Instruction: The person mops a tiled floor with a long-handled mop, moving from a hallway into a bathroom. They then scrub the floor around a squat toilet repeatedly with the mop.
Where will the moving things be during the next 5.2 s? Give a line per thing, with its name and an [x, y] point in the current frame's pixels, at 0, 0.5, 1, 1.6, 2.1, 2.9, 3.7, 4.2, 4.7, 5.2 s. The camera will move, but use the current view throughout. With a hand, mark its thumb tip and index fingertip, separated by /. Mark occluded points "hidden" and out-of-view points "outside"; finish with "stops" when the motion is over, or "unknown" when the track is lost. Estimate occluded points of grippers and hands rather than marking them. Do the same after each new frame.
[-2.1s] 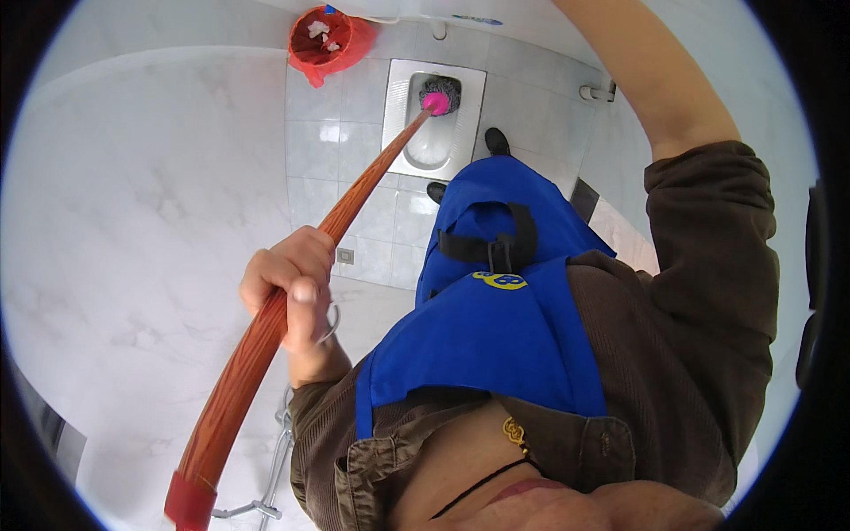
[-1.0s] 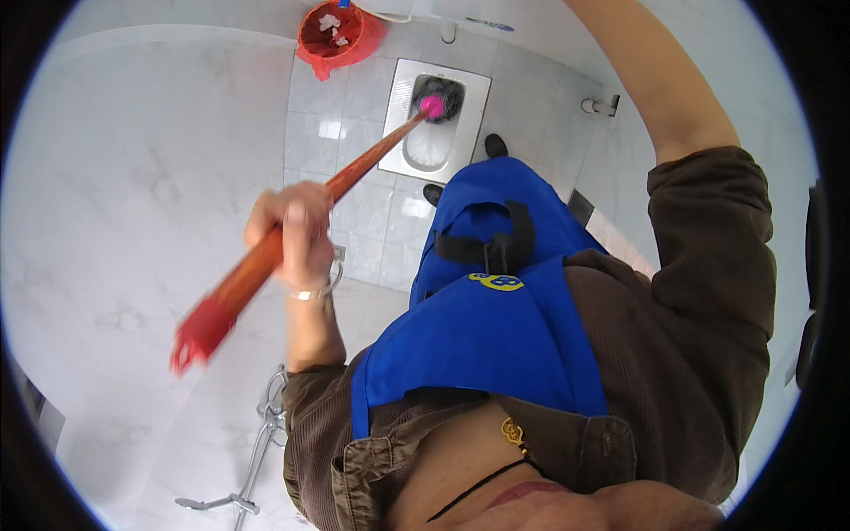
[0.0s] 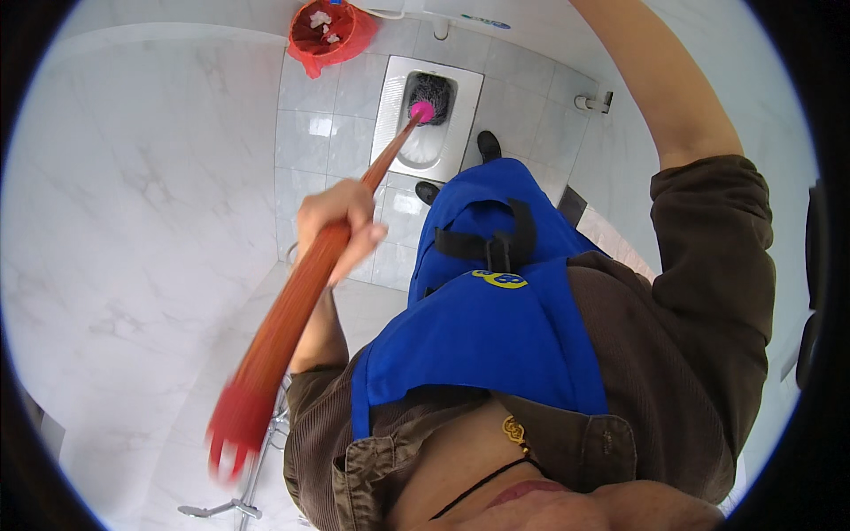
mop with wooden handle and pink and grey head: [372, 178] [368, 207] [341, 189] [303, 262] [356, 254] [396, 311] [444, 314] [441, 313] [426, 314] [439, 301]
left hand: [373, 214]/[354, 220] [356, 249]/[340, 261] [377, 138]/[375, 151] [243, 317]/[245, 323] [199, 407]/[213, 399] [240, 517]/[250, 493] outside/[287, 510] [310, 500]/[302, 477] [293, 479]/[291, 466] [314, 456]/[306, 448]

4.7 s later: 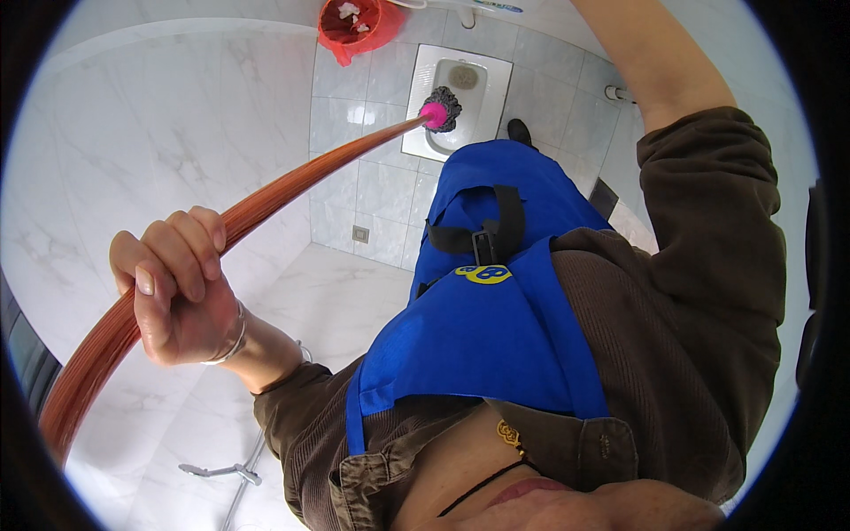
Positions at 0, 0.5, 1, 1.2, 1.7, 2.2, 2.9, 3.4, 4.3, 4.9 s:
mop with wooden handle and pink and grey head: [292, 185] [307, 175] [322, 159] [326, 159] [216, 275] [217, 373] [254, 315] [279, 286] [262, 328] [271, 329]
left hand: [139, 275]/[158, 292] [157, 261]/[171, 277] [173, 236]/[184, 254] [183, 231]/[192, 249] [185, 244]/[192, 267] [250, 302]/[221, 276] [410, 323]/[412, 322] [403, 307]/[407, 306] [402, 297]/[402, 294] [388, 299]/[391, 298]

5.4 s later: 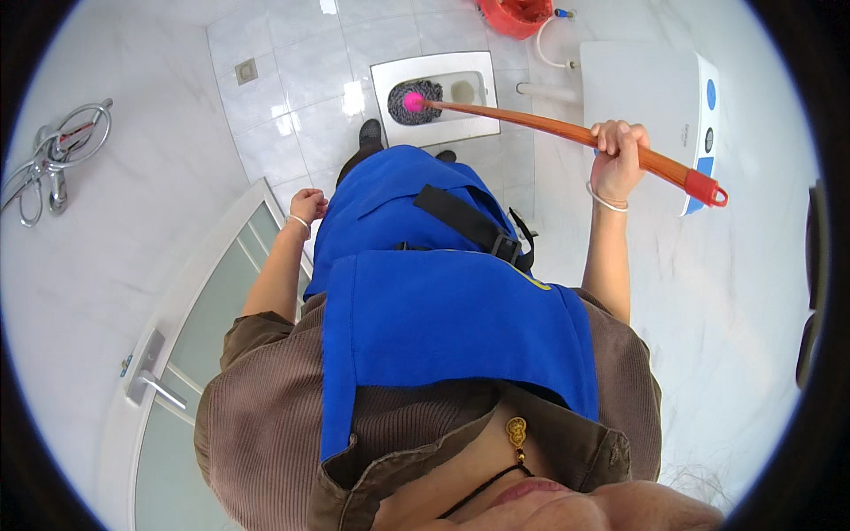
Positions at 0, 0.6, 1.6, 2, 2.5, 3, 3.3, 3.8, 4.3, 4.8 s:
mop with wooden handle and pink and grey head: [564, 130] [613, 235] [611, 245] [619, 227] [587, 207] [598, 217] [559, 213] [600, 233] [569, 214] [593, 249]
left hand: [317, 197]/[317, 195] [324, 182]/[324, 179] [313, 182]/[313, 180] [313, 180]/[313, 178] [316, 186]/[317, 184] [327, 176]/[328, 173] stops
right hand: [617, 132]/[618, 148] [734, 333]/[714, 337] unknown

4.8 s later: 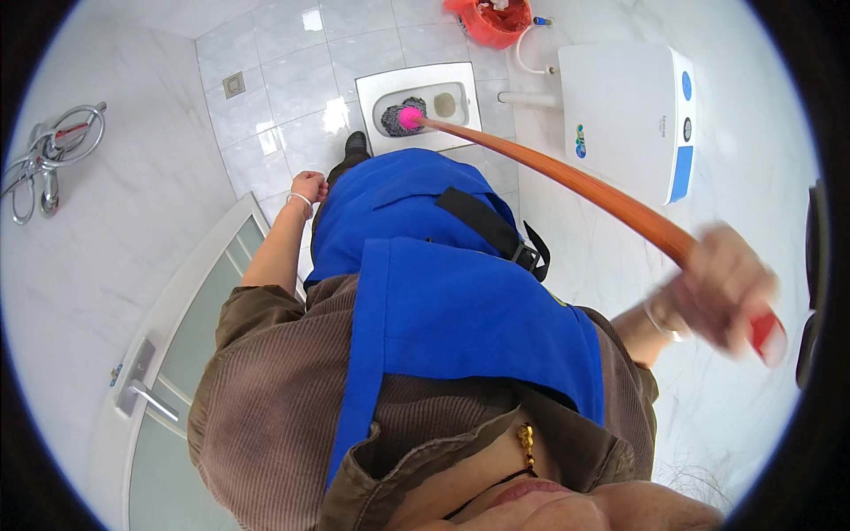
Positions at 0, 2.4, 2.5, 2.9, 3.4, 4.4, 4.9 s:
mop with wooden handle and pink and grey head: [578, 181] hidden hidden [632, 135] [523, 114] [614, 124] [610, 121]
left hand: [319, 178]/[320, 176] [318, 174]/[319, 173] [318, 174]/[320, 173] [462, 142]/[457, 108] [551, 114]/[540, 119] [615, 150]/[612, 145] [610, 150]/[606, 147]

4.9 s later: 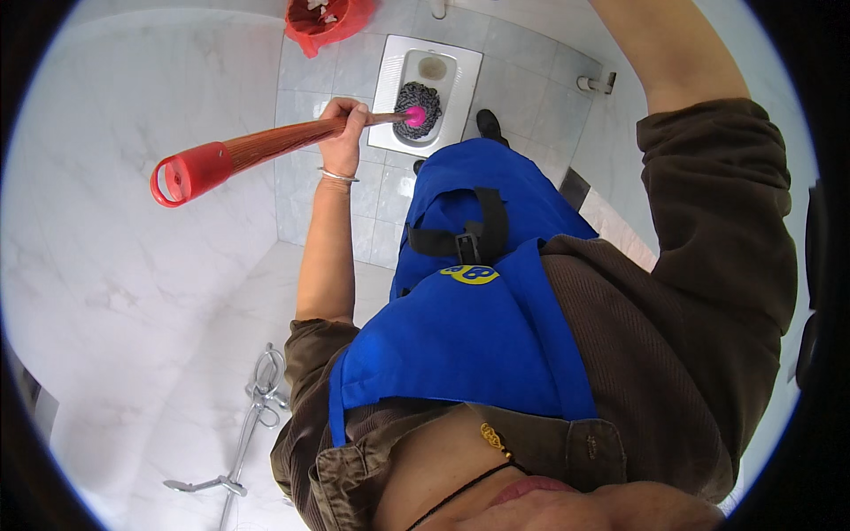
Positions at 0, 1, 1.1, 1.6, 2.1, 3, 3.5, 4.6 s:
mop with wooden handle and pink and grey head: [300, 134] [312, 137] [274, 153] [355, 141] [327, 173] [301, 177] [333, 130] [313, 192]
left hand: [362, 104]/[358, 108] [230, 142]/[235, 176] [314, 112]/[317, 127] [310, 138]/[310, 162] [362, 129]/[363, 141] [327, 137]/[326, 156] [327, 144]/[314, 159] [331, 151]/[329, 169]

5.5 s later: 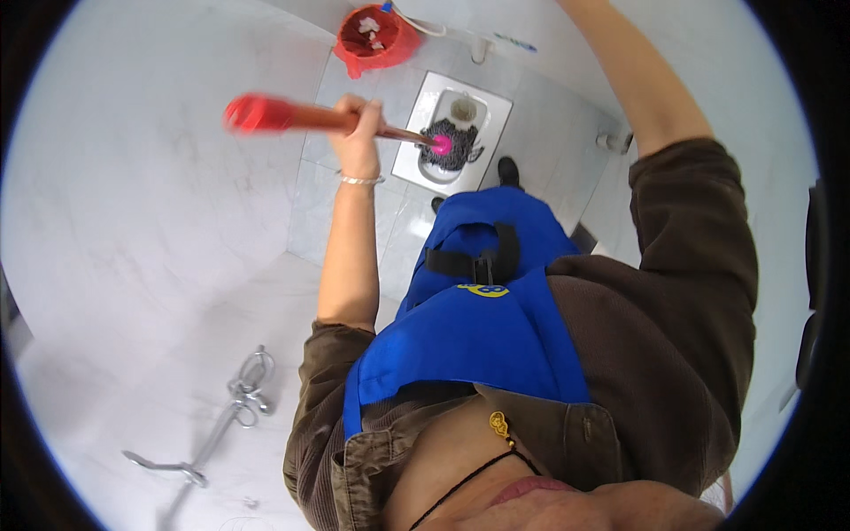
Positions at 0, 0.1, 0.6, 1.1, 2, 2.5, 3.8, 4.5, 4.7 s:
mop with wooden handle and pink and grey head: [339, 121] [343, 117] [325, 277] [275, 357] [287, 344] [281, 339] [275, 345] [361, 362] [464, 301]
left hand: [377, 107]/[369, 121] [377, 104]/[371, 118] [381, 266]/[369, 248] [438, 343]/[439, 338] [435, 344]/[435, 339] [436, 343]/[435, 337] [401, 335]/[401, 329] [396, 281]/[400, 266] [455, 235]/[469, 233]
right hand: outside outside [298, 247]/[322, 258] [203, 435]/[221, 428] [184, 467]/[207, 478] [180, 458]/[203, 467] [212, 445]/[231, 447] [363, 362]/[365, 356] [450, 409]/[450, 403]

